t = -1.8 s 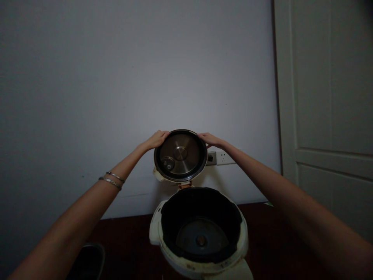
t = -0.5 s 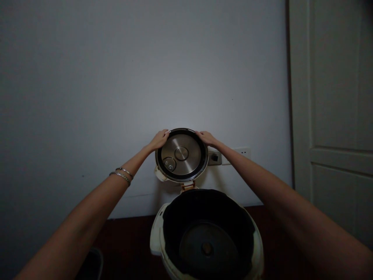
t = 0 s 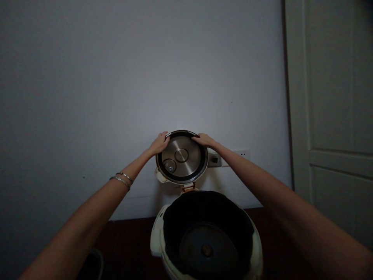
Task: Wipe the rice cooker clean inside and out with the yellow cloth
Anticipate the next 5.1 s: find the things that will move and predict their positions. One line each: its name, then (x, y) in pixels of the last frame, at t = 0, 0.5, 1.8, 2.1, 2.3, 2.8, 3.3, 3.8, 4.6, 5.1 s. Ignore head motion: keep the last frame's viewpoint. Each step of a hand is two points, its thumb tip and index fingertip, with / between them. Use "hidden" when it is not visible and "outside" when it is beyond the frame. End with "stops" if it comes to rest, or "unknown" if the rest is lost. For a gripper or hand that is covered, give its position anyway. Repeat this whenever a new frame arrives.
yellow cloth: hidden hidden hidden (283, 194) (216, 158) (180, 142) (173, 146) (173, 146) (179, 144) (175, 146)
left hand: (170, 137)/(169, 133) (165, 137)/(163, 133) (153, 190)/(153, 187) (159, 181)/(158, 180) (162, 180)/(160, 178) (162, 179)/(160, 176) (163, 178)/(162, 175) stops
right hand: (191, 138)/(196, 140) (199, 138)/(204, 133) unknown

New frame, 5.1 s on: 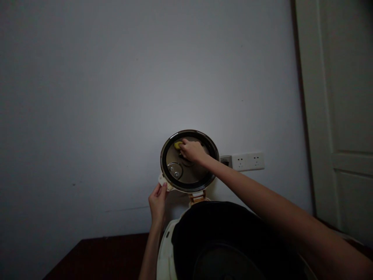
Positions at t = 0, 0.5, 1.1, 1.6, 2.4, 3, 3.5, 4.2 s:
yellow cloth: (182, 148) (189, 144) (192, 146) (181, 148) (190, 141) (203, 167) (198, 170) (192, 175)
right hand: (181, 150)/(182, 148) (188, 146)/(189, 145) (193, 148)/(193, 147) (181, 151)/(180, 150) (191, 143)/(192, 143) (204, 169)/(205, 170) unknown

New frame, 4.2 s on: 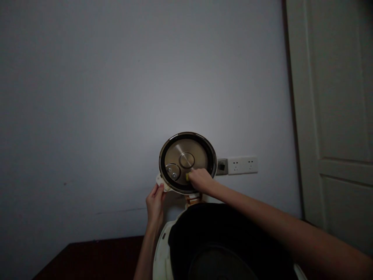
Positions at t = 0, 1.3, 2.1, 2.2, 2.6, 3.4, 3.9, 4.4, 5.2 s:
yellow cloth: (189, 177) (191, 164) (189, 152) (185, 159) (187, 153) (186, 159) (181, 164) (185, 164) (169, 160)
right hand: (193, 177)/(192, 178) (194, 166)/(192, 163) (190, 156)/(188, 152) (187, 162)/(184, 158) (189, 158)/(186, 153) (189, 162)/(187, 159) (184, 168)/(181, 165) (188, 167)/(186, 163) (171, 163)/(168, 162)

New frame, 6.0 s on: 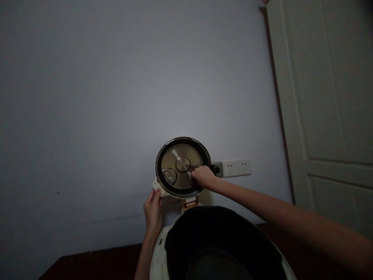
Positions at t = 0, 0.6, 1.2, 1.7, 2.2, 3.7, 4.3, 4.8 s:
yellow cloth: (195, 175) (189, 185) (173, 150) (167, 163) (193, 153) (189, 171) (167, 161) (178, 151)
right hand: (196, 176)/(195, 177) (192, 184)/(189, 183) (175, 150)/(175, 150) (170, 163)/(169, 163) (195, 153)/(194, 154) (191, 173)/(191, 175) (169, 162)/(167, 161) (179, 149)/(177, 149)

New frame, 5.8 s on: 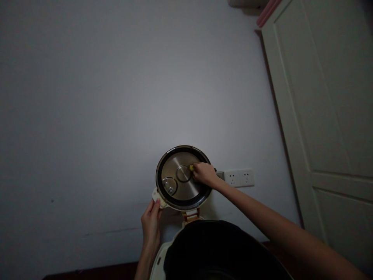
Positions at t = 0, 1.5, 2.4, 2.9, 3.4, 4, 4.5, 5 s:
yellow cloth: (194, 169) (189, 162) (193, 167) (182, 188) (174, 189) (172, 187) (178, 183) (182, 188)
right hand: (195, 171)/(194, 170) (190, 164)/(189, 162) (195, 169)/(193, 170) (185, 191)/(182, 189) (177, 189)/(175, 188) (172, 194)/(170, 192) (180, 188)/(175, 186) (184, 193)/(179, 192)

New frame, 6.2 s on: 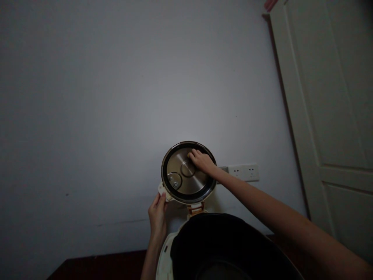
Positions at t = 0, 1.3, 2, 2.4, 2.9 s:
yellow cloth: (191, 157) (176, 173) (172, 170) (186, 155) (188, 186)
right hand: (193, 159)/(190, 157) (179, 174)/(176, 172) (174, 168)/(171, 168) (187, 156)/(184, 154) (189, 188)/(186, 188)

